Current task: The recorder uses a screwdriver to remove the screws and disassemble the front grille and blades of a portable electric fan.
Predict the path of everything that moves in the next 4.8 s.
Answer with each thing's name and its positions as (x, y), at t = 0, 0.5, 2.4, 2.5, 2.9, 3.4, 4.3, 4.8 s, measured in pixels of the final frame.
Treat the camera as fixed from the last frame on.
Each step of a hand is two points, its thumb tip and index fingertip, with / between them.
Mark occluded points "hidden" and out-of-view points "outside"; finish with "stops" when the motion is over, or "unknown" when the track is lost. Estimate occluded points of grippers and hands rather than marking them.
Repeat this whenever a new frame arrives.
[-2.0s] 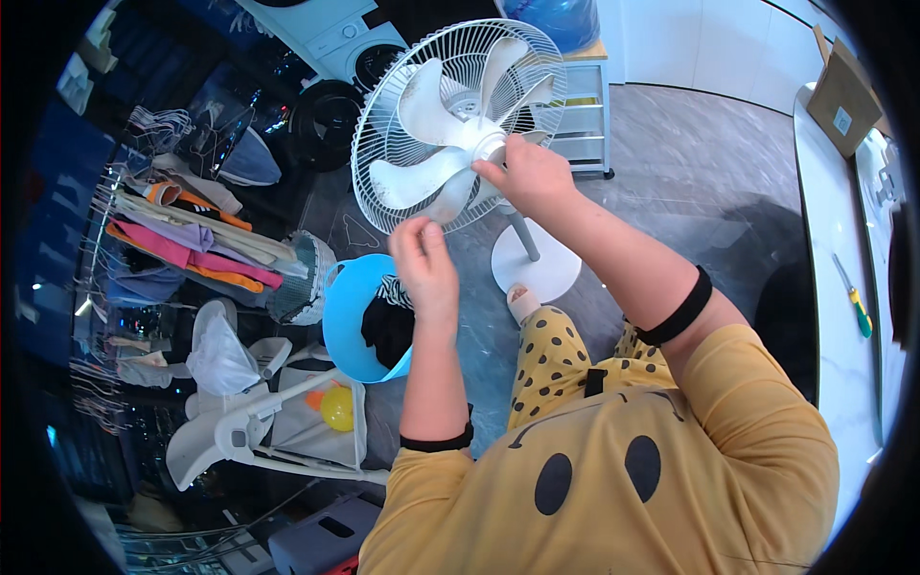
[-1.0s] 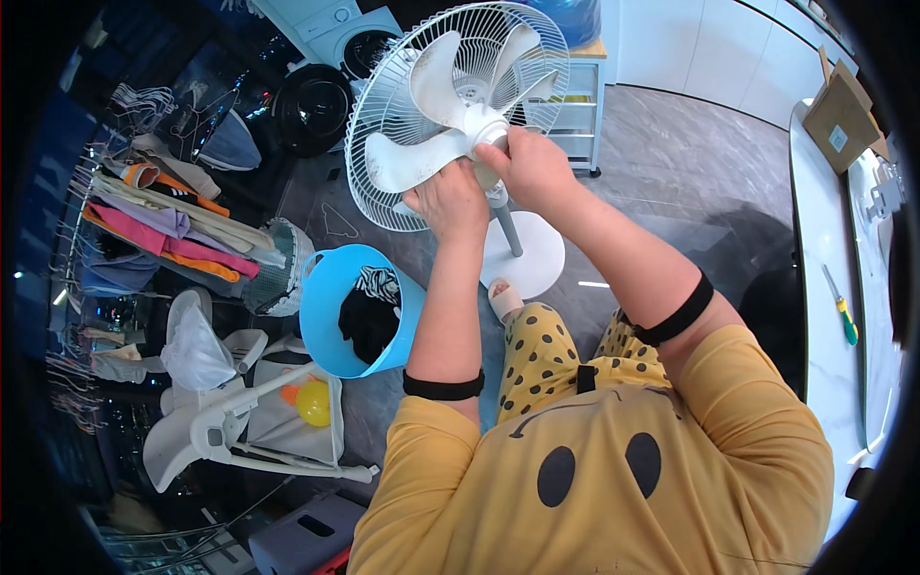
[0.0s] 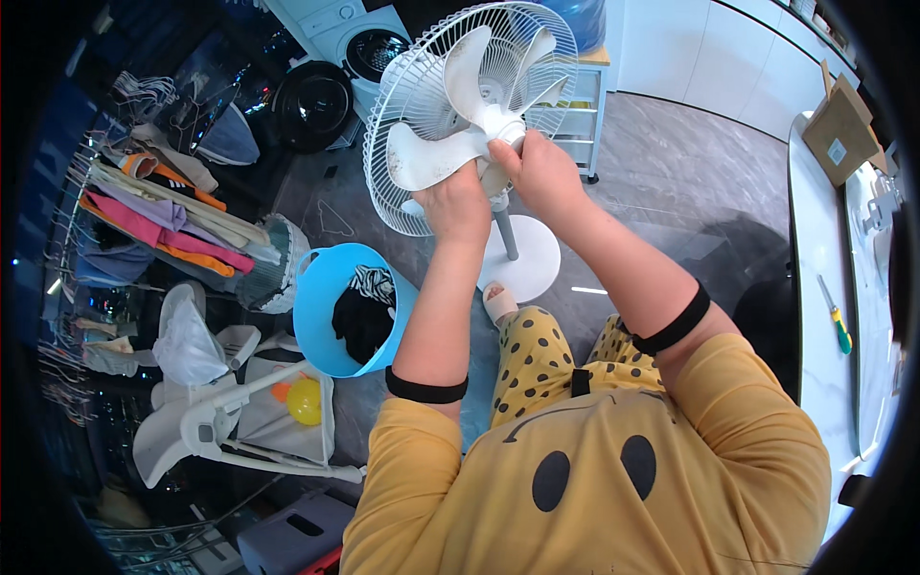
round white blade locking cap: (510, 135) (507, 148) (506, 145) (506, 145) (507, 145) (502, 150) (809, 288) (814, 286)
left hand: (474, 164)/(469, 137) (472, 165)/(468, 146) (487, 186)/(460, 148) (488, 187)/(461, 148) (485, 190)/(458, 149) (484, 193)/(459, 149) (466, 195)/(436, 155) (418, 72)/(396, 30)
right hand: (493, 152)/(523, 159) (513, 134)/(511, 168) (504, 141)/(504, 165) (506, 142)/(504, 168) (517, 131)/(509, 166) (510, 135)/(498, 171) (808, 289)/(812, 263) (522, 183)/(532, 124)

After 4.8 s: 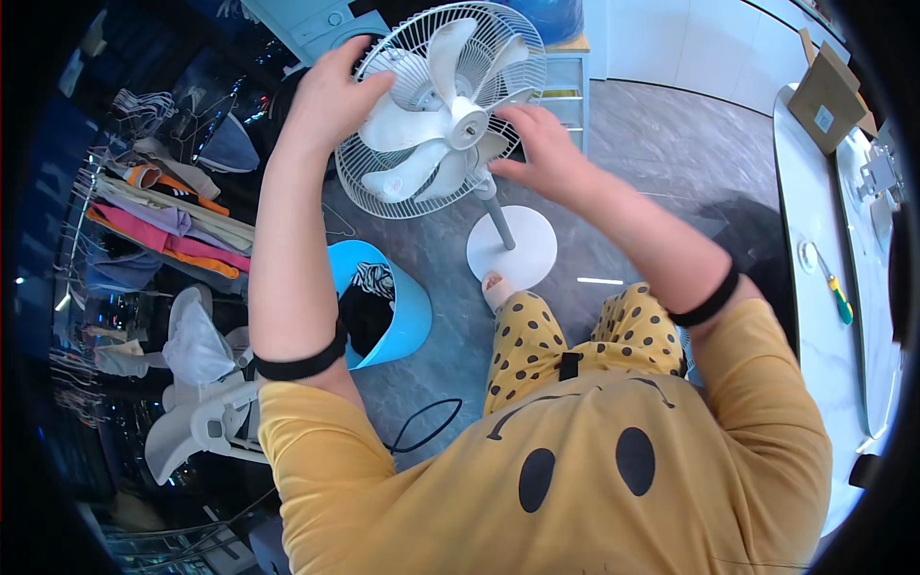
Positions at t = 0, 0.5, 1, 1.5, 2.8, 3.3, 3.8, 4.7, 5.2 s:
white seven-blade fan propeller: (459, 124) (454, 116) (514, 168) (598, 205) (612, 194) (591, 228) (575, 238) (576, 245) (535, 272)
round white front fan grille: (679, 321) (679, 321) (679, 321) (679, 321) (679, 321) (679, 321) (665, 360) (664, 308) (649, 233)
left hand: (385, 73)/(365, 38) (394, 45)/(390, 44) (366, 64)/(369, 60) (390, 56)/(359, 29) (580, 232)/(589, 220) (579, 252)/(583, 247) (566, 256)/(570, 250) (566, 268)/(568, 260) (504, 311)/(505, 284)
right hand: (494, 167)/(499, 111) (443, 145)/(482, 111) (511, 186)/(530, 139) (588, 221)/(608, 187) (593, 200)/(609, 207) (642, 281)/(644, 284) (702, 335)/(706, 339) (680, 314)/(683, 307) (654, 257)/(652, 260)

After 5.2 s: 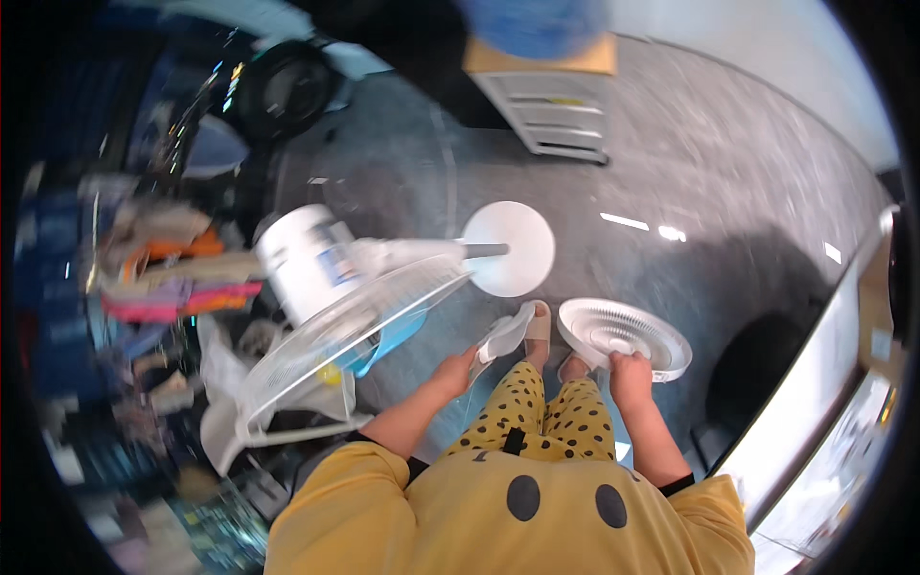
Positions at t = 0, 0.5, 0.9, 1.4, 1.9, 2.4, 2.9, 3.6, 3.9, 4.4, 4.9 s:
white seven-blade fan propeller: (502, 338) (358, 423) (374, 473) (392, 525) (424, 522) (498, 536) outside outside outside outside outside
round white front fan grille: (624, 338) (407, 394) (325, 453) (281, 494) (322, 530) outside outside outside outside outside outside
left hand: (466, 374)/(473, 343) (366, 458)/(358, 442) (385, 487)/(380, 478) (404, 525)/(399, 516) (426, 514)/(430, 508) (494, 530)/(503, 531) outside outside outside outside outside
right hand: (619, 364)/(617, 364) (488, 380)/(472, 369) (369, 426)/(364, 419) (297, 441)/(296, 437) (309, 478)/(312, 481) (363, 545)/(367, 547) outside outside outside outside outside

